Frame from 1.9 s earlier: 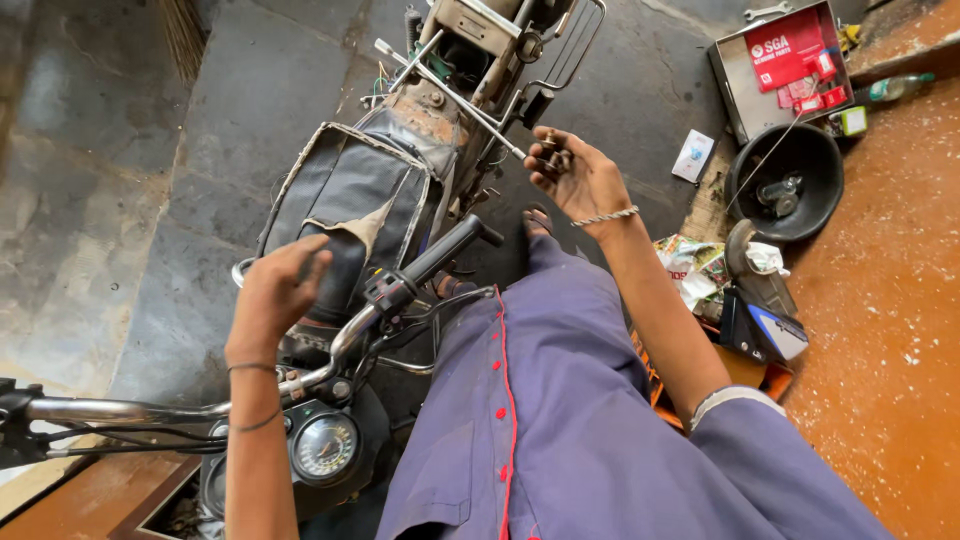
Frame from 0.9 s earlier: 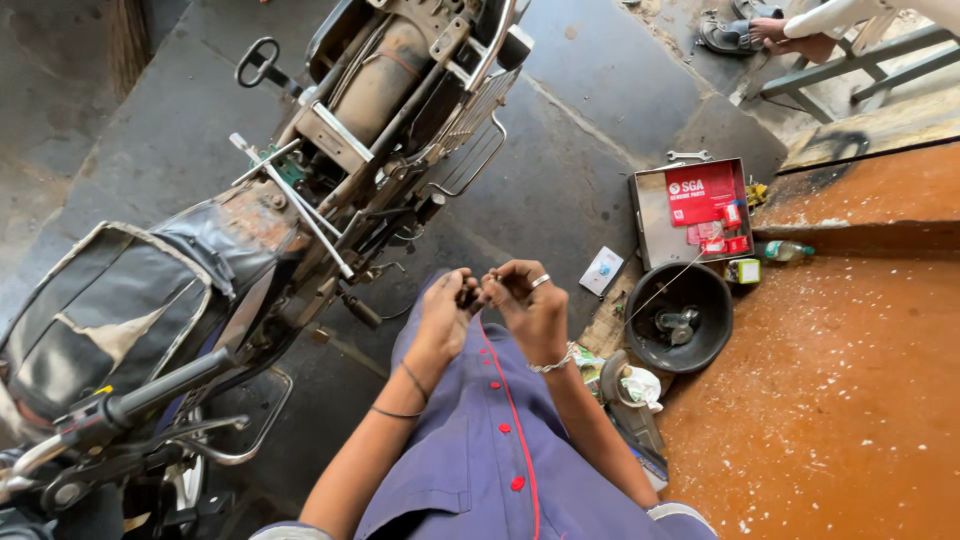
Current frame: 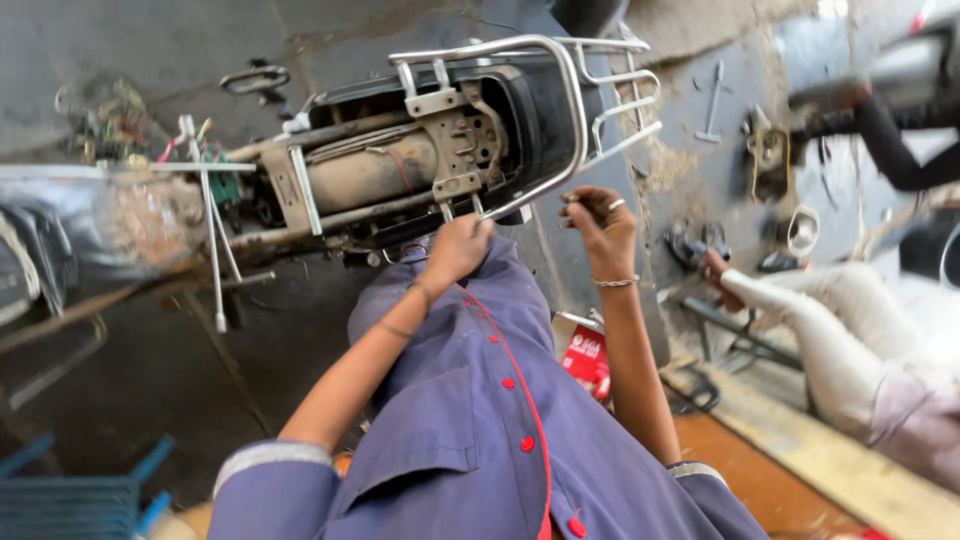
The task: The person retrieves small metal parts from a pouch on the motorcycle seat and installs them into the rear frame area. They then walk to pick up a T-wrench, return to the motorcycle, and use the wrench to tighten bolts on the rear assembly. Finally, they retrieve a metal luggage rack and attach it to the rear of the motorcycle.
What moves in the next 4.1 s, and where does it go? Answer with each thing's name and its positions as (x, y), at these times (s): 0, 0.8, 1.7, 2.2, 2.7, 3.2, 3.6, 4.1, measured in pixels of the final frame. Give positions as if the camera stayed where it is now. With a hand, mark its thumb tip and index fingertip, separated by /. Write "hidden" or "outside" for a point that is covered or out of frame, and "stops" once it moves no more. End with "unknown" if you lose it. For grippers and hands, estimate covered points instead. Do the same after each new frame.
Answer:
small metal bolt: (569, 198) (466, 135) (448, 89) hidden hidden hidden hidden hidden
chrome luggage rack: (525, 127) (509, 107) (505, 97) (511, 93) (509, 97) stops
left hand: (491, 219)/(486, 228) (588, 151)/(573, 166) (594, 124)/(573, 127) stops
right hand: (573, 206)/(576, 192) (476, 144)/(471, 137) (454, 93)/(454, 88) (460, 84)/(460, 85) (449, 91)/(452, 75) (445, 98)/(459, 79) (445, 96)/(456, 78) (438, 94)/(464, 83)

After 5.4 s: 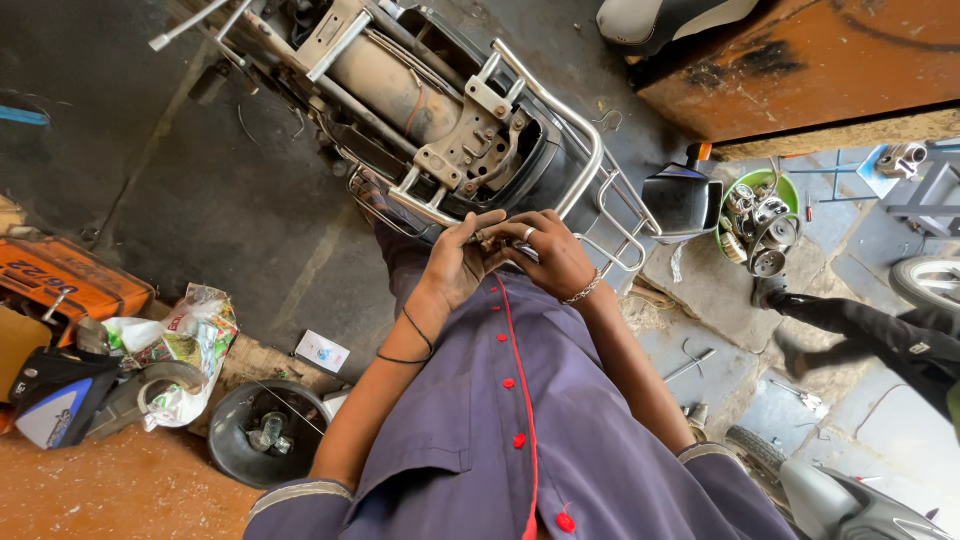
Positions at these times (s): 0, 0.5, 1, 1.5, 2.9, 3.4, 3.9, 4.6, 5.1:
handful of small bolts: (480, 245) (445, 243) (416, 241) (416, 242) (435, 256) (435, 265) (416, 264) hidden hidden
small metal bolt: (480, 237) (458, 165) hidden hidden (424, 154) stops
small metal bolt: hidden hidden hidden hidden (424, 229) (459, 179) hidden hidden (455, 168)
left hand: (469, 211)/(502, 214) (456, 228)/(467, 252) (432, 237)/(441, 265) (428, 236)/(439, 263) (423, 229)/(440, 233) (433, 257)/(438, 241) (406, 247)/(425, 245) (411, 248)/(417, 226) (403, 247)/(408, 229)
right hand: (505, 255)/(499, 229) (472, 179)/(465, 163) (445, 160)/(444, 157) (432, 154)/(450, 147) (432, 240)/(426, 223) (466, 189)/(463, 181) (470, 179)/(475, 177) (452, 170)/(473, 180) (466, 178)/(464, 170)

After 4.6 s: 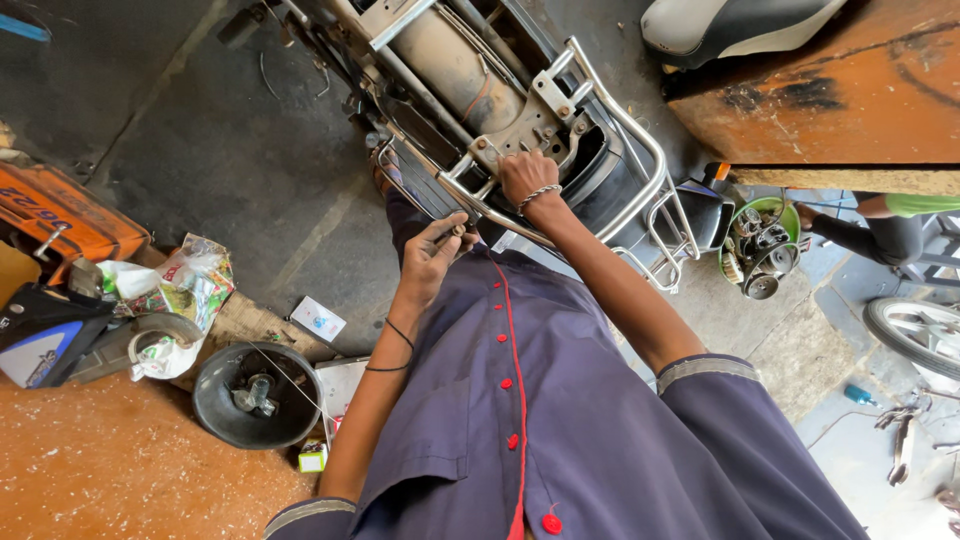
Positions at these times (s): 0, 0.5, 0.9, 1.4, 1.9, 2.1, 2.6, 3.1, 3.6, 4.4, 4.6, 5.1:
small metal bolt: (458, 229) (452, 231) (455, 225) (460, 215) (546, 79) (545, 78) hidden hidden hidden hidden hidden hidden
thin T-handle socket wrench: hidden hidden outside outside outside outside outside outside outside (433, 38) (428, 29) (409, 36)
left hand: (457, 238)/(465, 217) (448, 236)/(455, 219) (451, 228)/(455, 221) (453, 216)/(460, 214) (395, 187)/(407, 187) (374, 179)/(387, 180) (344, 126)/(359, 133) (282, 49)/(291, 53) outside (398, 95)/(401, 85) (404, 90)/(403, 87) (343, 59)/(345, 67)
right hand: (498, 161)/(515, 174) (512, 172)/(511, 163) (497, 164)/(511, 173) (466, 227)/(459, 209) (548, 90)/(549, 80) (547, 91)/(547, 81) (550, 109)/(554, 111) (553, 91)/(560, 117) (550, 90)/(556, 123) (553, 89)/(548, 133) stops

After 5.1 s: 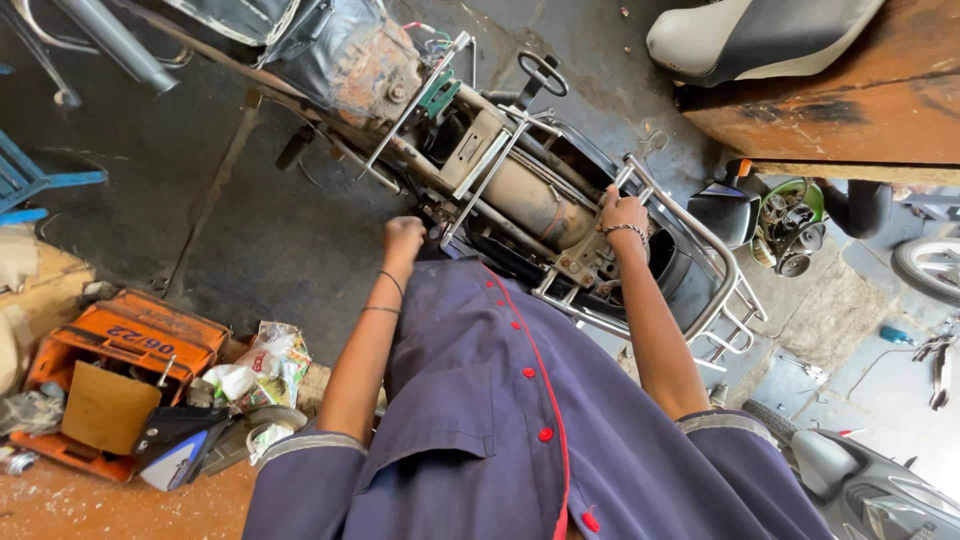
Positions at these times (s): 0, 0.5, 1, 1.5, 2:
thick T-handle socket wrench: (415, 102) (414, 102) (551, 241) (671, 274) (658, 278)
left hand: (425, 203)/(424, 204) (344, 140)/(373, 143) (470, 232)/(474, 232) (676, 288)/(659, 276) (659, 288)/(640, 282)
right hand: (609, 183)/(606, 218) (620, 219)/(603, 239) (620, 290)/(628, 257) (590, 276)/(584, 269) (566, 270)/(563, 251)

